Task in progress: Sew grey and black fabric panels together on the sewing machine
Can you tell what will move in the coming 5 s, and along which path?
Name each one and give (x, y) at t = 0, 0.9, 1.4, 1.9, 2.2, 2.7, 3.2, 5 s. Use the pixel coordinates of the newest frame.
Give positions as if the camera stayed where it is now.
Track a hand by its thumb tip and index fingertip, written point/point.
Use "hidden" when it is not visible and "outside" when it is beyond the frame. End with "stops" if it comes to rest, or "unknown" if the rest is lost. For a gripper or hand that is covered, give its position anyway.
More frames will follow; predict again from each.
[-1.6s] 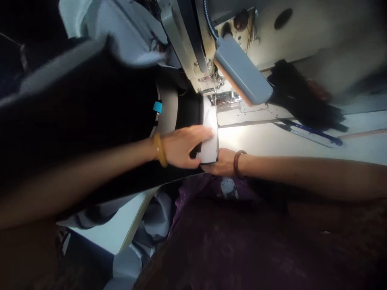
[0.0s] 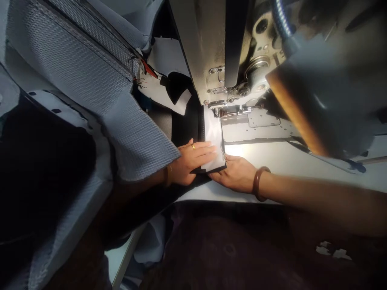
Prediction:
large grey and black fabric assembly: (103, 121) (117, 108) (115, 115) (107, 95) (107, 90) (111, 77) (123, 82) (89, 74)
left hand: (200, 168)/(216, 157) (208, 156)/(218, 150) (205, 154)/(218, 148) (206, 141)/(216, 134) (208, 137)/(215, 130) (209, 136)/(217, 132) (204, 132)/(208, 126) (205, 132)/(212, 125)
right hand: (214, 169)/(209, 169) (213, 166)/(210, 161) (214, 163)/(209, 159) (215, 150)/(208, 147) (213, 147)/(208, 144) (198, 152)/(197, 149) (205, 154)/(202, 153) (193, 144)/(194, 139)

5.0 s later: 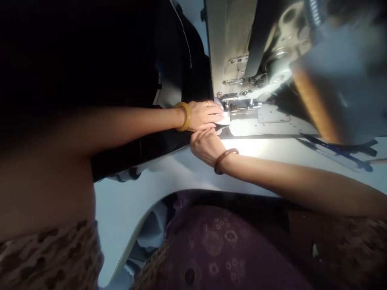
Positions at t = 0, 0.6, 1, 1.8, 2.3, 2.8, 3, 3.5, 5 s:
large grey and black fabric assembly: (109, 60) (129, 64) (137, 75) (142, 88) (143, 90) (139, 89) (139, 85) (138, 72) (113, 88)
left hand: (213, 126)/(220, 119) (207, 127)/(221, 126) (207, 130)/(221, 129) (209, 128)/(223, 129) (209, 126)/(222, 127) (210, 122)/(221, 123) (209, 117)/(221, 119) (214, 112)/(221, 112) (213, 114)/(221, 112)
right hand: (202, 136)/(202, 131) (208, 145)/(206, 140) (214, 141)/(208, 140) (234, 130)/(228, 128) (231, 139)/(231, 133) (234, 133)/(230, 125) (234, 130)/(230, 120) (234, 128)/(230, 115) (240, 127)/(234, 124)

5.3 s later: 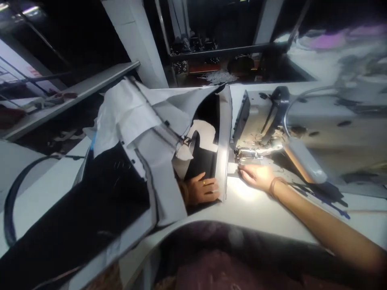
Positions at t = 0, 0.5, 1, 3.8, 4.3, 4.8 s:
large grey and black fabric assembly: (148, 161) (122, 196) (83, 229) (108, 178) (107, 170) (121, 166)
left hand: (210, 195)/(218, 195) (189, 213)/(192, 194) (181, 187)/(166, 174) (183, 201)/(179, 198) (172, 189)/(167, 192) (199, 182)/(194, 187)
right hand: (241, 169)/(239, 169) (199, 180)/(203, 176) (168, 204)/(174, 184) (192, 220)/(186, 211) (175, 221)/(174, 205) unknown

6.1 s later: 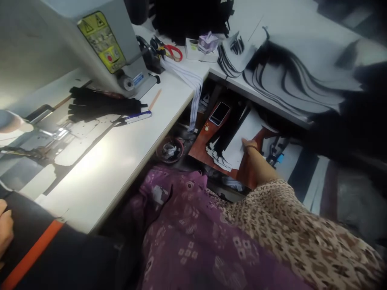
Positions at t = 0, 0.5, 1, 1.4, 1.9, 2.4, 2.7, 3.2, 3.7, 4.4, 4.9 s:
light grey panel with black edge: (243, 139) (210, 164) (148, 214) outside (49, 283) (54, 276) (53, 276) (62, 281) (55, 282) (57, 276) (90, 239)

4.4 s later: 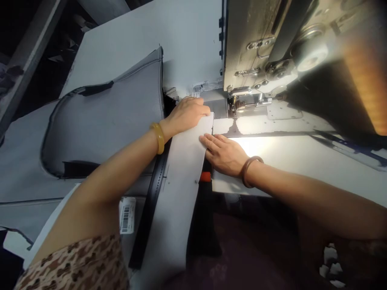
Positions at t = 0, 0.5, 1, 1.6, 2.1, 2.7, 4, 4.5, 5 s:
large grey and black fabric assembly: (88, 153) (101, 153) (110, 145) (113, 142) (110, 144) (111, 147) (112, 134) (108, 135) (108, 135)
light grey panel with black edge: (172, 187) (196, 191) (201, 186) (202, 182) (197, 180) (204, 179) (209, 172) (210, 179) (210, 179)
left hand: (203, 112)/(205, 117) (216, 115)/(217, 121) unknown
right hand: (207, 153)/(204, 150) (226, 152)/(222, 149) (234, 148)/(228, 146) (231, 149)/(228, 148) (231, 147)/(230, 150) (233, 144)/(226, 145) unknown

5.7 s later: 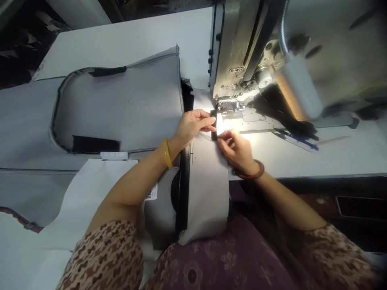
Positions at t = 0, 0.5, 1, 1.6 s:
short black webbing strip: (213, 125) (210, 126) (204, 104) (210, 108)
right hand: (222, 139)/(222, 140) (225, 144)/(224, 147) (223, 147)/(211, 149) (224, 147)/(210, 147)

